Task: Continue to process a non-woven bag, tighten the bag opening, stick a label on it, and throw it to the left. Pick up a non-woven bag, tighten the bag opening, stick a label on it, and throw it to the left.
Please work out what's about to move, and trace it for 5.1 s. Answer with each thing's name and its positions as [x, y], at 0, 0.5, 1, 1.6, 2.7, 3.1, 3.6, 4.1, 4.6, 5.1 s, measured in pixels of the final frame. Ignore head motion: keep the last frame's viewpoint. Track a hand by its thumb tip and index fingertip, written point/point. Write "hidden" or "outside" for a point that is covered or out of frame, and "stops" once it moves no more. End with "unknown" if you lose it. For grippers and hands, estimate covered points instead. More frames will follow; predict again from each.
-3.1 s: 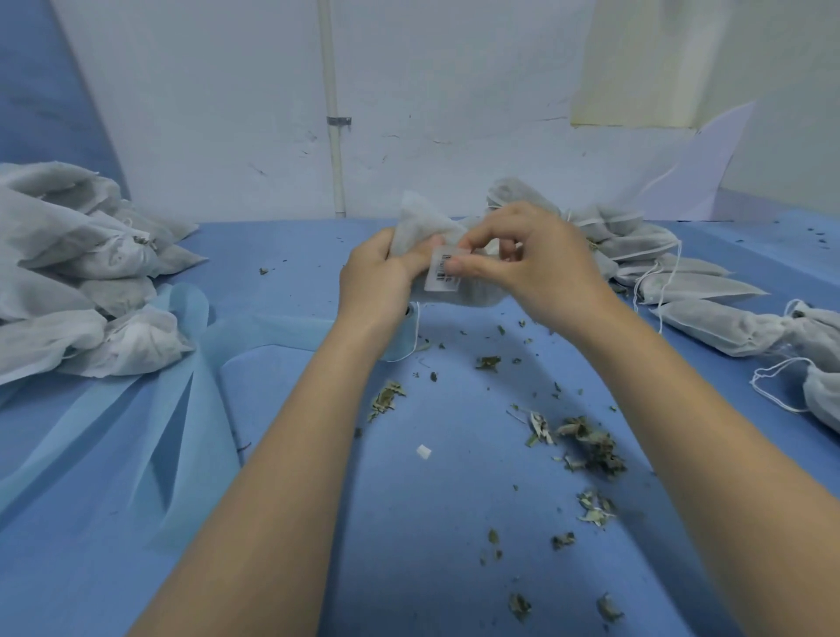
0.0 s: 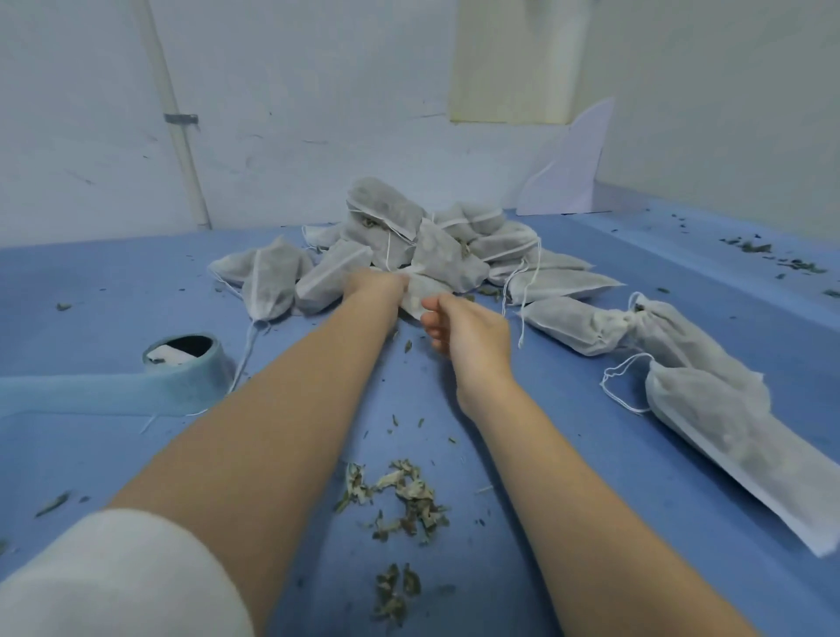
filled white non-woven drawstring bag: [420, 294] [395, 298] [341, 357] [277, 420] [254, 423] [274, 447] [266, 448] [275, 451] [242, 453] [228, 461]
left hand: [402, 278]/[390, 283] [347, 290]/[336, 284] [262, 344]/[268, 334] [388, 369]/[384, 328] [352, 340]/[364, 366] [357, 333]/[355, 345] [340, 329]/[352, 352] [338, 339]/[357, 355] [334, 342]/[343, 356] [334, 347]/[343, 349]
right hand: [436, 303]/[420, 304] [429, 281]/[419, 271] [416, 301]/[445, 357] [398, 301]/[391, 352] [380, 319]/[386, 373] [399, 339]/[377, 316] [363, 365]/[319, 315] [348, 352]/[353, 366] [348, 357]/[347, 362] [348, 356]/[342, 360]

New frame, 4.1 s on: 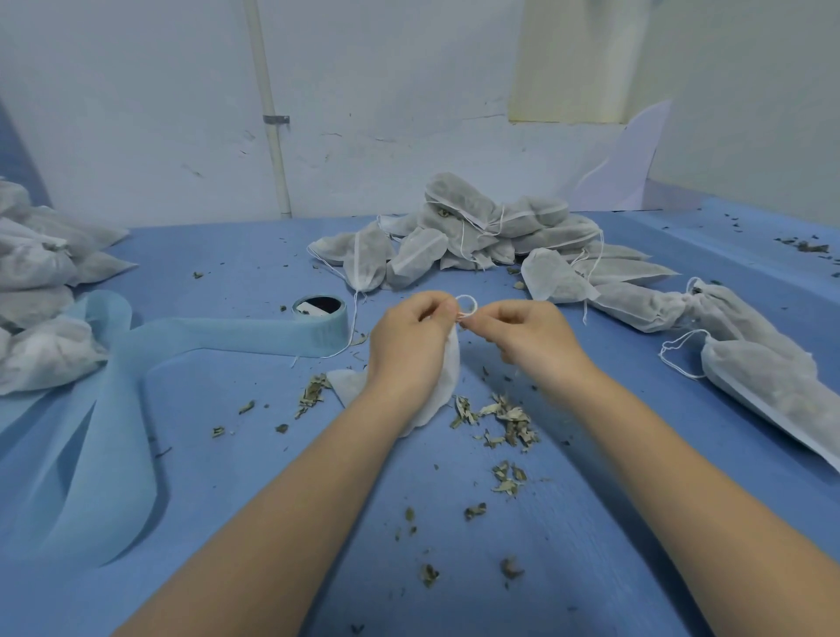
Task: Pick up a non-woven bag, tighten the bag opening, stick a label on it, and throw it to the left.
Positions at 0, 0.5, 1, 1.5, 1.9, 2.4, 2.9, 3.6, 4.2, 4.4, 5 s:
filled white non-woven drawstring bag: [400, 384] [373, 385] [369, 387] [369, 386] [404, 381] [447, 410] [482, 348] [451, 329] [300, 266] [288, 265] [297, 279]
left hand: [451, 300]/[469, 311] [445, 303]/[447, 316] [447, 306]/[456, 307] [455, 293]/[454, 301] [441, 284]/[455, 293] [405, 264]/[413, 268] [475, 309]/[468, 323] [446, 311]/[451, 309] [283, 263]/[279, 256] [266, 259]/[263, 256] [275, 270]/[269, 273]
right hand: [457, 310]/[458, 323] [459, 314]/[454, 319] [459, 313]/[459, 314] [461, 293]/[461, 308] [453, 288]/[450, 302] [443, 289]/[445, 298] [547, 270]/[538, 281] [462, 307]/[460, 307] [355, 324]/[360, 290] [312, 344]/[325, 287] [296, 339]/[338, 295]

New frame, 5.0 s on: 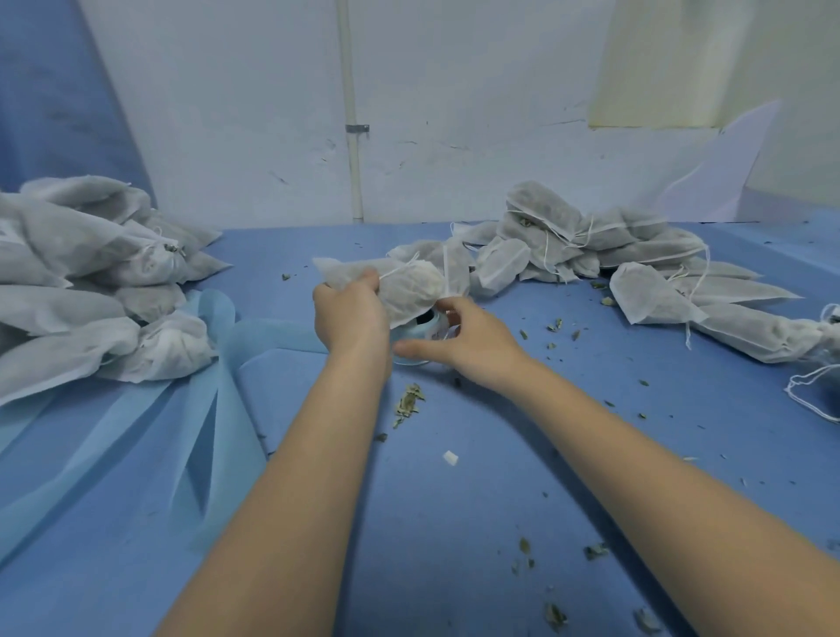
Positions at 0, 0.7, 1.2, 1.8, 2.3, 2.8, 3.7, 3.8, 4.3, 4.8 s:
filled white non-woven drawstring bag: [391, 286] [365, 288] [355, 288] [361, 289] [351, 291] [349, 290] [354, 290] [357, 288] [382, 261] [444, 270]
filled white non-woven drawstring bag: [451, 267] [451, 267] [451, 267] [457, 296] [460, 289] [460, 289] [460, 289] [460, 289] hidden hidden
label roll with blue backing strip: [415, 334] [389, 334] [383, 331] [383, 331] [383, 331] [380, 332] [382, 335] [384, 335] [389, 328] [389, 328]
small white printed label: hidden hidden hidden hidden hidden hidden hidden hidden [410, 291] [449, 268]
left hand: [373, 277]/[363, 279] [346, 275]/[328, 277] [333, 276]/[314, 281] [334, 277]/[315, 286] [327, 286]/[311, 289] [325, 285]/[310, 290] [325, 281]/[310, 287] [327, 280]/[310, 286] [364, 247]/[355, 247] [442, 254]/[434, 243]
right hand: [391, 347]/[426, 304] [386, 344]/[411, 292] [398, 346]/[431, 340] [470, 341]/[475, 347] [422, 305]/[409, 299] [392, 330]/[397, 304] [386, 328]/[404, 330] [389, 332]/[407, 335] [407, 294]/[432, 285] [441, 263]/[463, 240]

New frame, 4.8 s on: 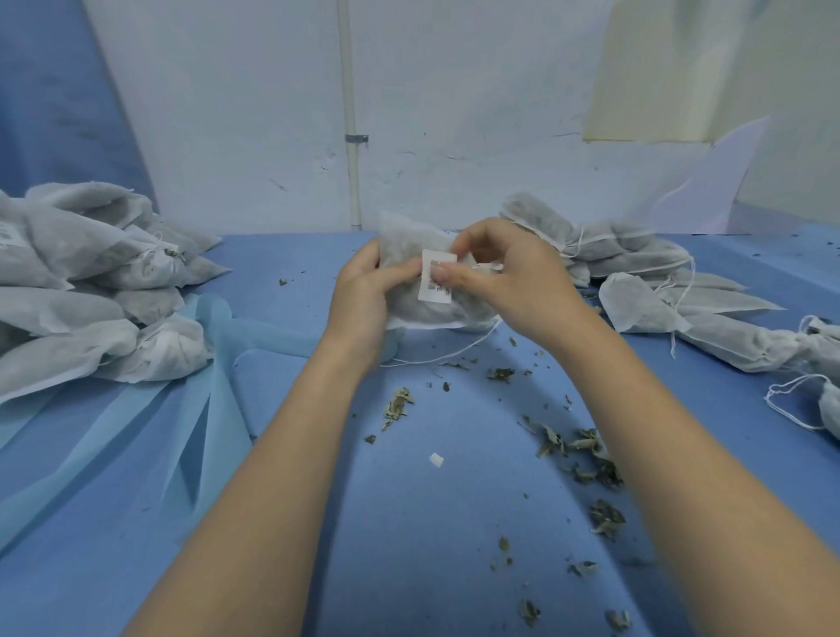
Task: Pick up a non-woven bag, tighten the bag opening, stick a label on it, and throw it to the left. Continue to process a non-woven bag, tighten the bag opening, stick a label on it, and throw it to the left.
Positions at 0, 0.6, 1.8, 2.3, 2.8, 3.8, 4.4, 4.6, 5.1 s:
filled white non-woven drawstring bag: hidden hidden [454, 296] [461, 301] [495, 318] [472, 349] [466, 376] stops
left hand: [430, 263]/[424, 252] [439, 266]/[439, 264] [443, 328]/[471, 317] [440, 336]/[468, 310] [525, 314]/[525, 301] [515, 304]/[526, 319] [531, 306]/[523, 332] [522, 310]/[522, 331] [493, 307]/[513, 321]
right hand: [430, 272]/[451, 250] [439, 254]/[444, 244] [496, 292]/[486, 299] [496, 313]/[497, 337] [525, 315]/[507, 320] [562, 318]/[544, 312] [527, 348]/[500, 295] [518, 352]/[492, 299] [512, 333]/[512, 346]

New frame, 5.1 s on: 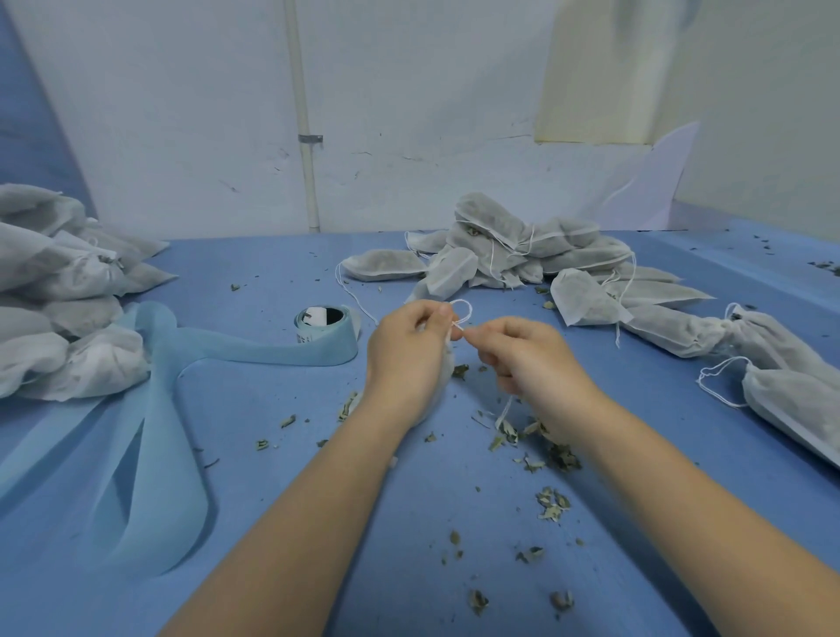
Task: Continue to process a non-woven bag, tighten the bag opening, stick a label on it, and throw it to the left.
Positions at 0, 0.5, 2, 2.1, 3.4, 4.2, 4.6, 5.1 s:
filled white non-woven drawstring bag: [412, 378] [396, 387] [434, 365] [439, 376] [491, 336] [452, 319] [312, 258] [297, 271]
left hand: [443, 305]/[462, 319] [468, 312]/[471, 327] [480, 292]/[491, 313] [486, 296]/[494, 315] [457, 301]/[479, 319] [448, 315]/[452, 319] [291, 257]/[296, 272] [273, 264]/[267, 288]
right hand: [463, 331]/[464, 343] [480, 312]/[473, 333] [489, 293]/[472, 306] [486, 290]/[472, 303] [504, 308]/[507, 308] [460, 300]/[460, 303] [372, 324]/[373, 293] [362, 318]/[360, 297]

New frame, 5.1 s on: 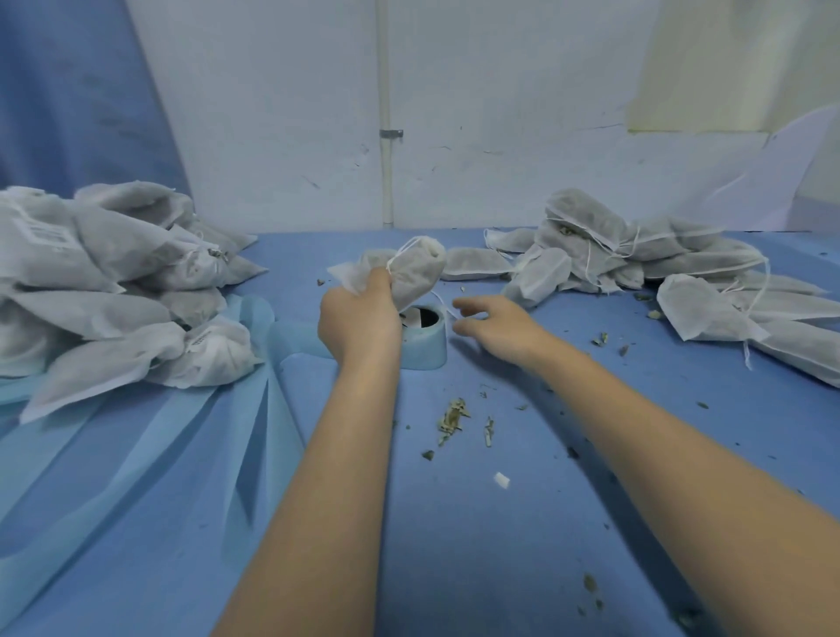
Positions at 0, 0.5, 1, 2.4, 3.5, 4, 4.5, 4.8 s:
filled white non-woven drawstring bag: [398, 271] [403, 279] [413, 282] [536, 281] [550, 287] [497, 277] outside hidden
small white printed label: hidden hidden [464, 314] [566, 284] [527, 280] [478, 273] hidden hidden
left hand: [374, 262]/[369, 287] [379, 269]/[376, 294] [389, 274]/[385, 293] [519, 277]/[499, 288] [511, 251]/[508, 285] [465, 249]/[472, 278] [410, 223]/[395, 215] [548, 317]/[587, 350]
right hand: [453, 320]/[449, 298] [443, 312]/[428, 299] [473, 307]/[479, 315] [573, 265]/[558, 276] [513, 294]/[568, 241] [488, 274]/[528, 268] [416, 207]/[372, 220] [554, 272]/[534, 272]

